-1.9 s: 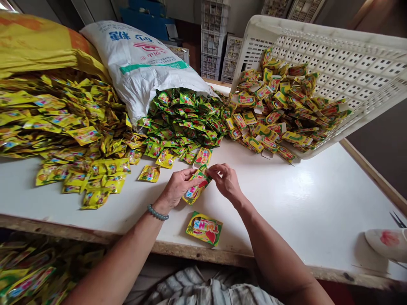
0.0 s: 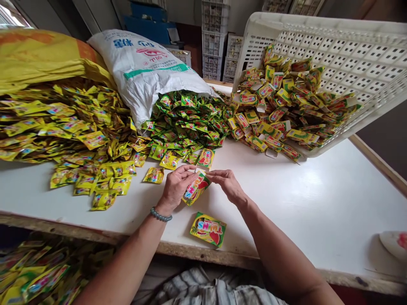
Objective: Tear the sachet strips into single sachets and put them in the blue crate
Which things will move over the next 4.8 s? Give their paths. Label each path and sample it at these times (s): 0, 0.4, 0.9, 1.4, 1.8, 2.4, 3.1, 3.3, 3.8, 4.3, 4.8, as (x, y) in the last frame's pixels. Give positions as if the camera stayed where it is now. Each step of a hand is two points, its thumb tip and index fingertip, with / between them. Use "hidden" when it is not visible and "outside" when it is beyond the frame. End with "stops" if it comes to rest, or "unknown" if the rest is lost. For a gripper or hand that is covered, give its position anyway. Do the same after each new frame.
yellow-green Twins candy box: (195, 189) (191, 189) (193, 195) (196, 232) stops
yellow-green Twins candy box: (205, 158) (205, 158) (205, 158) (205, 158) (205, 158) (205, 158) (205, 158) (205, 158) (205, 158) (210, 159) (203, 181)
small yellow sachet: (169, 161) (169, 161) (169, 161) (169, 161) (179, 167) (189, 175) (191, 172) (189, 175) (191, 174) (199, 164) (203, 161)
small green sachet: hidden hidden hidden hidden (196, 171) (199, 174) (198, 179) (204, 173) (200, 172) (202, 159) (210, 160)
left hand: (201, 174)/(197, 169) (199, 173)/(192, 167) (200, 179)/(194, 170) (171, 159)/(160, 163) (184, 163)/(176, 158) (194, 170)/(191, 163) (198, 172)/(194, 165) (194, 169)/(192, 162) (196, 172)/(192, 160) (193, 167)/(188, 161) (201, 177)/(193, 168)
right hand: (206, 176)/(201, 175) (200, 178)/(196, 175) (200, 178)/(197, 185) (192, 166)/(189, 163) (203, 172)/(198, 170) (204, 171)/(202, 174) (196, 174)/(204, 174) (200, 169)/(212, 172) (193, 171)/(195, 171) (202, 152)/(206, 154) (204, 157)/(203, 158)

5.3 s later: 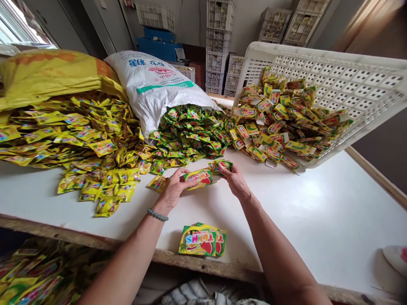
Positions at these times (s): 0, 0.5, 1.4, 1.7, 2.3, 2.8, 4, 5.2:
yellow-green Twins candy box: (198, 179) (195, 189) (195, 189) (193, 190) (193, 189) (192, 191) (203, 218) (199, 209)
small yellow sachet: (218, 168) (213, 178) hidden hidden hidden hidden hidden hidden
small green sachet: (223, 167) (216, 176) hidden hidden hidden hidden hidden hidden
small yellow sachet: (158, 183) (158, 183) (158, 183) (158, 183) (158, 183) (158, 183) (158, 183) (194, 177)
small green sachet: hidden hidden hidden hidden hidden hidden (214, 148) (207, 178)
left hand: (199, 180)/(191, 172) (202, 184)/(199, 182) (205, 186)/(202, 176) (203, 184)/(201, 177) (201, 181)/(197, 173) (198, 178)/(191, 172) (212, 214)/(216, 198) (200, 185)/(198, 178)
right hand: (218, 164)/(216, 165) (209, 174)/(211, 175) (206, 175)/(207, 168) (199, 178)/(198, 171) (199, 177)/(199, 179) (198, 174)/(196, 178) (210, 150)/(210, 146) (205, 176)/(206, 175)

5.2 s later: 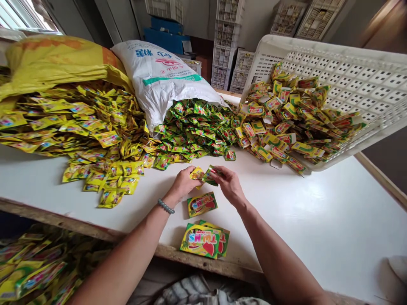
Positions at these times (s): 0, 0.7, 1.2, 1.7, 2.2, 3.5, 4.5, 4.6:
yellow-green Twins candy box: hidden hidden hidden hidden (196, 171) (211, 179) (206, 184) (205, 186)
small yellow sachet: (197, 175) (203, 180) (222, 165) (212, 174) (200, 185) (224, 171) hidden hidden
small green sachet: (211, 176) (209, 176) (225, 164) (216, 174) (204, 185) (226, 169) hidden hidden
left hand: (203, 182)/(201, 176) (205, 183)/(205, 180) (210, 184)/(203, 178) (215, 184)/(209, 183) (199, 168)/(198, 168) (216, 191)/(211, 182) (217, 191)/(214, 182) (218, 192)/(214, 184)
right hand: (210, 174)/(210, 173) (207, 176)/(213, 173) (227, 160)/(226, 162) unknown

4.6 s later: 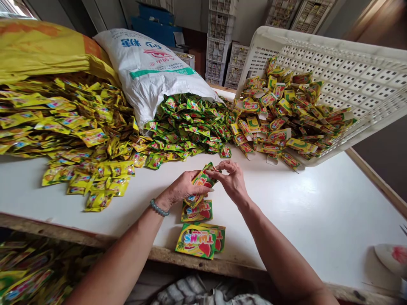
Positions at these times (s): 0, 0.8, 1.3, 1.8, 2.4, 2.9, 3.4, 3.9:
yellow-green Twins candy box: (197, 211) (197, 211) (197, 211) (197, 211) (197, 211) (197, 211) (197, 211) (196, 220)
yellow-green Twins candy box: (200, 185) (199, 187) (199, 179) (196, 182) (196, 186) (196, 188) (196, 187) (201, 209)
left hand: (213, 190)/(210, 182) (214, 185)/(209, 181) (207, 177)/(197, 160) (203, 176)/(197, 165) (202, 176)/(196, 168) (205, 176)/(197, 169) (203, 175)/(197, 168) (205, 220)/(197, 206)
right hand: (210, 168)/(215, 173) (206, 169)/(207, 177) (209, 170)/(210, 167) (206, 174)/(207, 166) (206, 173)/(205, 176) (207, 175)/(205, 180) (209, 172)/(202, 177) (208, 248)/(215, 232)

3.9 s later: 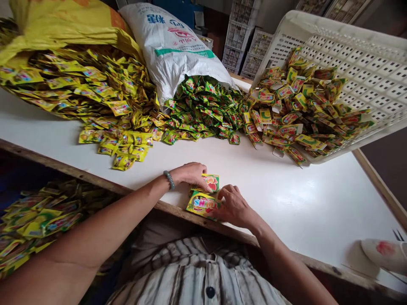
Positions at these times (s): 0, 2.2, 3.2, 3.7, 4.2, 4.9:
yellow-green Twins candy box: (215, 206) (12, 228) hidden hidden hidden hidden
yellow-green Twins candy box: (202, 205) (14, 227) hidden hidden hidden hidden
yellow-green Twins candy box: (205, 186) (13, 223) hidden hidden hidden hidden
yellow-green Twins candy box: (207, 182) (15, 222) hidden hidden hidden hidden
handful of yellow sachets: hidden (126, 145) (143, 156) (143, 154) (161, 155) (179, 158)
left hand: (211, 191)/(204, 180) (24, 228)/outside (61, 218)/(62, 204) unknown
right hand: (210, 213)/(218, 202) (112, 165)/(110, 154) (150, 164)/(146, 154) (147, 163)/(145, 148) (150, 162)/(150, 150) (221, 157)/(218, 154)

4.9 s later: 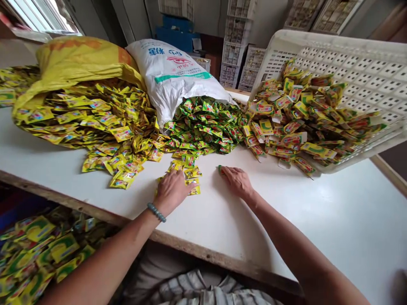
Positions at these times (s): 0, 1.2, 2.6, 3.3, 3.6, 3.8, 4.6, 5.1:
yellow-green Twins candy box: hidden hidden hidden (221, 200) (193, 181) (189, 170) (196, 183) (204, 188)
yellow and green sachet pair: hidden (217, 183) (269, 160) (236, 181) (234, 172) (210, 186) (218, 183) (224, 180)
bunch of open candy boxes: hidden (271, 146) (256, 161) (251, 168) stops
left hand: (190, 184)/(183, 180) (216, 180)/(213, 174) (225, 182)/(219, 179) (224, 201)/(229, 195) (202, 175)/(195, 169) (194, 166)/(187, 155) (198, 187)/(202, 178) (209, 193)/(210, 182)
right hand: (224, 174)/(221, 170) (219, 176)/(221, 182) (265, 155)/(267, 159) (236, 171)/(239, 171) (230, 167)/(231, 166) (208, 183)/(211, 180) (222, 181)/(217, 184) (218, 181)/(222, 177)

